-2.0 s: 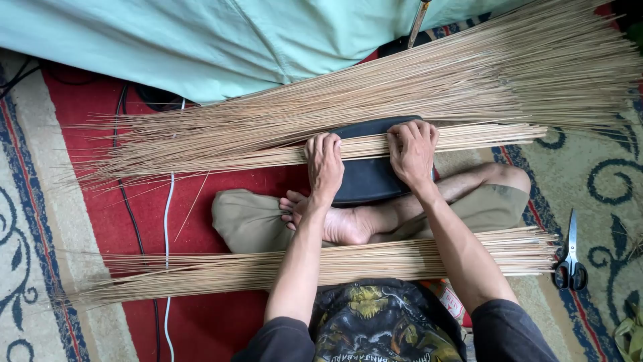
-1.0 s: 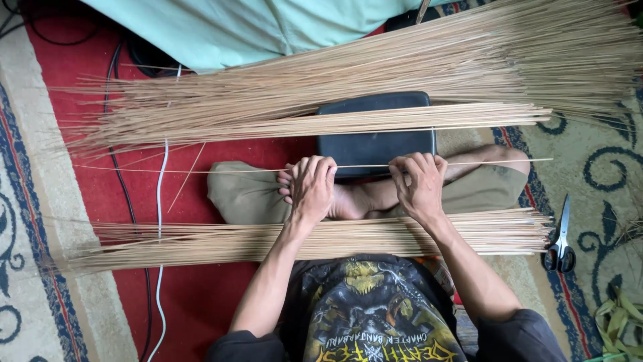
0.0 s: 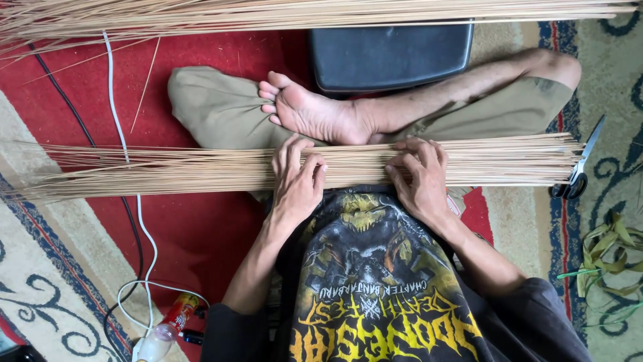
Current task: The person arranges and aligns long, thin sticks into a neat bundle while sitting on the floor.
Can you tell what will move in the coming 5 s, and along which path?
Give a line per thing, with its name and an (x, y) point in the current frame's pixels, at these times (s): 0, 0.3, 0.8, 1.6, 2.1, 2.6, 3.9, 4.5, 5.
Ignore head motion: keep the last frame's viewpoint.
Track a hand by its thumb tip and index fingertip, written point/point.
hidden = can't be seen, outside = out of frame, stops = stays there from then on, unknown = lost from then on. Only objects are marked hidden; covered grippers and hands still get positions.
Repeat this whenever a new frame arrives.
thick bundle of long thin sticks: (316, 168) (314, 171) (315, 183) (323, 174) stops
slim bundle of long thin sticks: (332, 13) (332, 13) (332, 13) (332, 13) (332, 13) outside (356, 19) (357, 24) (343, 32)
single long thin stick: hidden hidden hidden hidden hidden hidden hidden (355, 39) (343, 125)
left hand: (326, 164)/(321, 164) (324, 169)/(321, 167) (327, 182)/(331, 167) (337, 161)/(338, 136) (337, 35)/(333, 24) (343, 1)/outside (348, 12)/(350, 12) (352, 37)/(353, 25) (327, 127)/(325, 122)
right hand: (385, 165)/(390, 164) (383, 168)/(389, 166) (384, 182)/(384, 167) (389, 175)/(388, 144) (411, 45)/(418, 39) outside (424, 7)/(429, 7) (438, 20)/(443, 21) (425, 121)/(426, 120)

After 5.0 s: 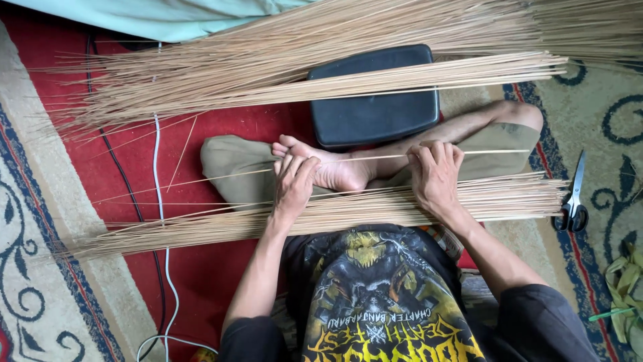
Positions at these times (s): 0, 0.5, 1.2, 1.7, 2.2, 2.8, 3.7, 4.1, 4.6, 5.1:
left hand: (321, 162)/(320, 159) (321, 219)/(320, 216) (324, 220)/(315, 222) (324, 217)/(316, 210) (326, 153)/(320, 145) (335, 88)/(333, 79) (335, 86)/(335, 82) (334, 87)/(334, 83) (336, 91)/(336, 85) (333, 119)/(335, 113)
right hand: (408, 154)/(409, 153) (420, 202)/(423, 199) (423, 208)/(429, 209) (423, 204)/(420, 194) (415, 138)/(416, 134) (400, 85)/(400, 81) (397, 84)/(400, 81) (398, 84)/(402, 82) (400, 86)/(404, 84) (402, 114)/(406, 112)

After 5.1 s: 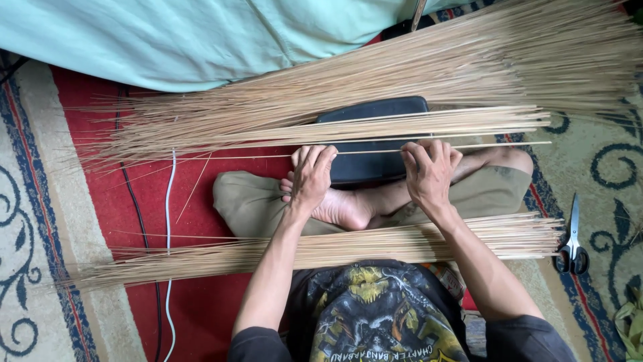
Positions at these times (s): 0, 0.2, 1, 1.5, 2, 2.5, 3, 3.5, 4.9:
single long thin stick: (342, 153) (342, 172) hidden hidden hidden hidden hidden hidden hidden
left hand: (336, 154)/(338, 149) (338, 173)/(340, 168) (334, 237)/(333, 233) (334, 240)/(330, 237) (330, 240)/(328, 237) (428, 315)/(438, 308) outside outside (325, 135)/(320, 126)
right hand: (400, 150)/(404, 148) (403, 169)/(406, 166) (410, 230)/(410, 229) (416, 233)/(417, 230) (417, 234)/(420, 227) (419, 217)/(422, 213) (415, 217)/(420, 211) (415, 219)/(421, 211) (402, 132)/(403, 129)

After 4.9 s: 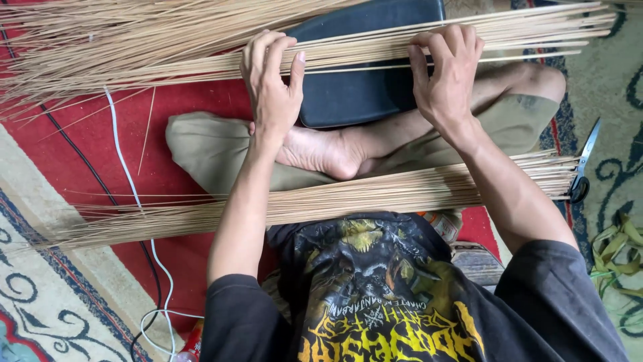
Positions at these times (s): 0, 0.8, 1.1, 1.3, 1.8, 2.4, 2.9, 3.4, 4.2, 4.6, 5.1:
thick bundle of long thin sticks: (316, 203) (316, 203) (316, 203) (316, 203) (316, 203) (310, 203) (311, 202) (318, 190) stops
single long thin stick: hidden hidden hidden (314, 79) (313, 149) hidden hidden hidden hidden hidden hidden
left hand: (304, 54)/(296, 41) (312, 44)/(307, 43) (311, 53)/(303, 44) (311, 80)/(305, 73) (311, 153)/(308, 148) (310, 187)/(310, 185) (311, 186)/(310, 183) (328, 138)/(322, 129) (387, 43)/(370, 19) (389, 42)/(363, 41) (391, 44)/(369, 49)
right hand: (409, 46)/(411, 42) (402, 26)/(406, 18) (413, 35)/(417, 31) (412, 61)/(415, 56) (397, 135)/(401, 130) (387, 173)/(391, 170) (391, 173)/(393, 165) (410, 130)/(417, 118) (440, 14)/(442, 5) (435, 16)/(438, 14) (423, 25)/(439, 20)

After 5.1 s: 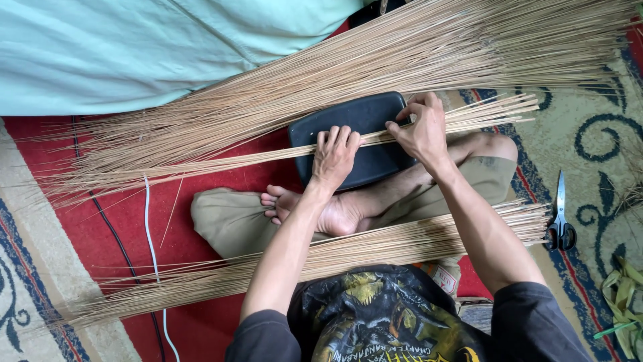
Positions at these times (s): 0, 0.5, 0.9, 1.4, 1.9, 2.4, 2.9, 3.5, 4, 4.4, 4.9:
left hand: (366, 140)/(351, 144) (363, 139)/(353, 145) (364, 140)/(352, 145) (359, 136)/(352, 137) (349, 135)/(345, 133) (306, 135)/(307, 132) (299, 138)/(303, 133) (307, 207)/(311, 200) (322, 247)/(317, 232) (328, 274)/(332, 239) (326, 259)/(329, 242)
right hand: (389, 126)/(400, 122) (393, 128)/(402, 114) (394, 116)/(402, 122) (431, 86)/(435, 95) (370, 129)/(375, 125) (373, 123)/(377, 122) (382, 124)/(384, 123) (387, 191)/(390, 187) (385, 230)/(391, 220) (403, 261)/(388, 222) (401, 247)/(392, 227)

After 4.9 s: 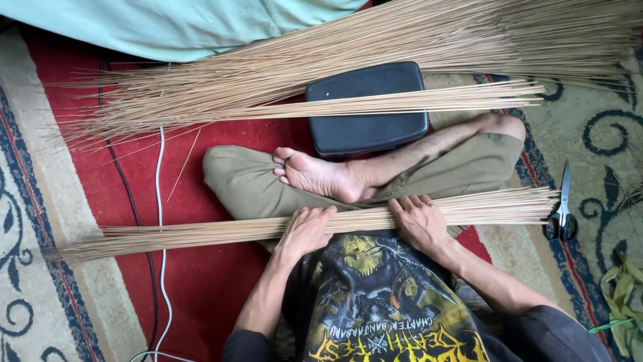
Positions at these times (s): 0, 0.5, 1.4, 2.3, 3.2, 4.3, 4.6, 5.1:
thick bundle of long thin sticks: (316, 223) (305, 205) (290, 182) (281, 164) (280, 152) (375, 43) (402, 29) (390, 20)
slim bundle of long thin sticks: (327, 108) (327, 108) (327, 108) (356, 83) hidden hidden hidden hidden
left hand: (328, 231)/(332, 214) (324, 201)/(328, 187) (335, 173)/(330, 173) (339, 148)/(331, 151) (334, 137)/(329, 139) (398, 188)/(383, 127) (407, 174)/(391, 109) (409, 159)/(391, 90)
right hand: (403, 227)/(397, 207) (401, 203)/(396, 185) (376, 153)/(384, 137) (390, 85)/(393, 77) (399, 168)/(391, 134) (358, 154)/(376, 149) (351, 129)/(367, 131) (348, 124)/(359, 126)

